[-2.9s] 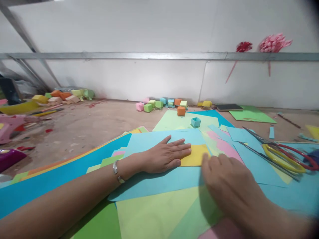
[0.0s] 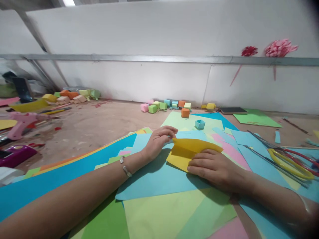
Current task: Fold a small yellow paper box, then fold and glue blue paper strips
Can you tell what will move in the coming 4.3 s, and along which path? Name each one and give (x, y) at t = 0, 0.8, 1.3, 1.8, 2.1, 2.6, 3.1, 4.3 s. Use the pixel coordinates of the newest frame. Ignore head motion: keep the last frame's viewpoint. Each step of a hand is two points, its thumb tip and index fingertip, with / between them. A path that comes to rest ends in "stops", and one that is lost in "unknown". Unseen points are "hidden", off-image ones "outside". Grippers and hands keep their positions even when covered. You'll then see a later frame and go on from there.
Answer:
left hand: (172, 137)/(176, 139) (183, 159)/(184, 142) (181, 159)/(182, 155) (183, 168)/(179, 174) (187, 165)/(179, 174) (188, 161)/(180, 169) (188, 162)/(180, 169) (189, 166)/(201, 166)
right hand: (200, 172)/(188, 171) (201, 162)/(202, 168) (196, 157)/(206, 161) (196, 157)/(206, 162) (197, 156)/(206, 162) (196, 155)/(207, 163) (196, 156)/(207, 163) (213, 166)/(227, 158)

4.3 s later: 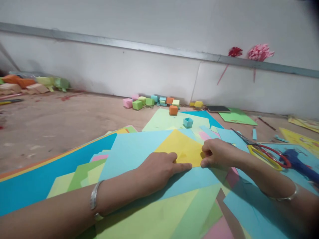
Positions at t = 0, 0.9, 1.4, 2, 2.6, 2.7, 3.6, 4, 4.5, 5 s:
yellow folding paper: (179, 149) (174, 144) (175, 144) (180, 152) (180, 151) (180, 151) (179, 149) (179, 149) (182, 149) (183, 150)
left hand: (177, 169)/(189, 167) (177, 170)/(179, 168) (173, 164)/(175, 170) (181, 193)/(177, 182) (180, 192)/(180, 180) (180, 193)/(179, 179) (185, 196)/(182, 178) (186, 193)/(186, 176) (187, 193)/(186, 175) (181, 192)/(177, 184)
right hand: (200, 166)/(214, 157) (201, 141)/(196, 145) (196, 154)/(191, 159) (193, 159)/(199, 163) (188, 155)/(198, 160) (188, 155)/(198, 161) (189, 154)/(197, 161) (189, 154)/(198, 161) (193, 161)/(201, 151) (205, 148)/(207, 149)

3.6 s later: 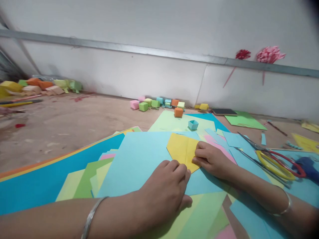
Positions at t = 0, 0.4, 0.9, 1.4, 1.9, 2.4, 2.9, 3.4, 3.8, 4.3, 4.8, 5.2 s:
left hand: (189, 199)/(187, 181) (190, 197)/(191, 179) (191, 197)/(191, 179) (185, 196)/(181, 187) (179, 169)/(174, 172) (176, 169)/(171, 165) (175, 171)/(172, 169) (173, 185)/(176, 183) (174, 194)/(177, 181) (171, 194)/(170, 198) (178, 190)/(176, 181) (180, 191)/(179, 180)
right hand: (193, 157)/(202, 164) (193, 157)/(203, 164) (198, 164)/(206, 155) (210, 151)/(212, 153) (207, 147)/(194, 147) (201, 171)/(190, 172) (196, 170)/(194, 173) (188, 161)/(196, 164) (184, 156)/(195, 161) (185, 157)/(194, 160) (186, 157)/(195, 160) (185, 158)/(193, 156)

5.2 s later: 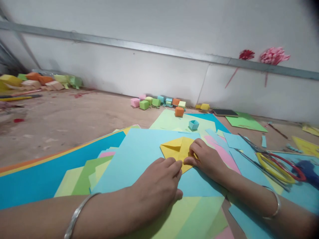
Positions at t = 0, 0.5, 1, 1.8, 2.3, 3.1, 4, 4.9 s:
yellow folding paper: (180, 151) (181, 151) (184, 150) (182, 150) (190, 152) (183, 156) (181, 154) (182, 154)
left hand: (179, 191)/(179, 180) (179, 191)/(179, 178) (187, 186)/(186, 174) (182, 190)/(179, 183) (170, 167)/(176, 174) (175, 179)/(171, 175) (170, 190)/(169, 192) (181, 191)/(176, 183)
right hand: (184, 158)/(193, 157) (186, 165)/(197, 158) (198, 157)/(207, 155) (187, 165)/(197, 160) (207, 144)/(193, 141) (196, 172)/(194, 173) (187, 159)/(198, 162) (188, 158)/(198, 158)

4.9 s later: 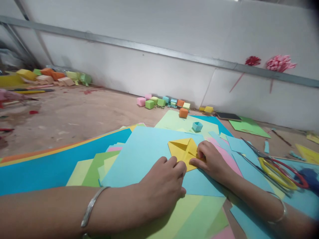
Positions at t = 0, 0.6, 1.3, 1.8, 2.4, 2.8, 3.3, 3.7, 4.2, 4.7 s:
left hand: (183, 189)/(179, 181) (178, 186)/(177, 181) (183, 190)/(183, 176) (184, 192)/(185, 176) (177, 185)/(175, 182) (182, 177)/(176, 179) (173, 161)/(173, 166) (174, 153)/(175, 159) (176, 154)/(175, 158) (178, 151)/(177, 149)
right hand: (191, 158)/(201, 159) (190, 158)/(198, 162) (191, 156)/(198, 161) (193, 164)/(203, 161) (202, 163)/(210, 162) (201, 161)/(197, 167) (196, 164)/(191, 161) (197, 155)/(199, 161) (197, 161)/(190, 158) (193, 155)/(190, 155)

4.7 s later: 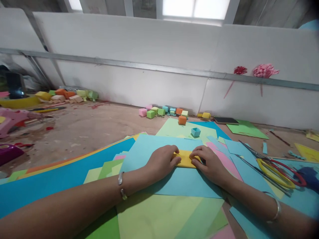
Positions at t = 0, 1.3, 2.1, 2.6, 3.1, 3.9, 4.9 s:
yellow folding paper: (185, 159) (189, 150) (189, 150) (188, 150) (189, 155) (191, 150) (189, 181)
left hand: (178, 157)/(178, 155) (188, 153)/(184, 149) (187, 150)/(182, 145) (185, 152)/(180, 151) (184, 151)/(181, 153) (179, 143)/(183, 146) (180, 188)/(195, 174)
right hand: (192, 159)/(189, 159) (201, 151)/(201, 158) (198, 155)/(198, 160) (196, 157)/(200, 144) (198, 154)/(196, 156) (203, 160)/(199, 159) (205, 184)/(195, 185)

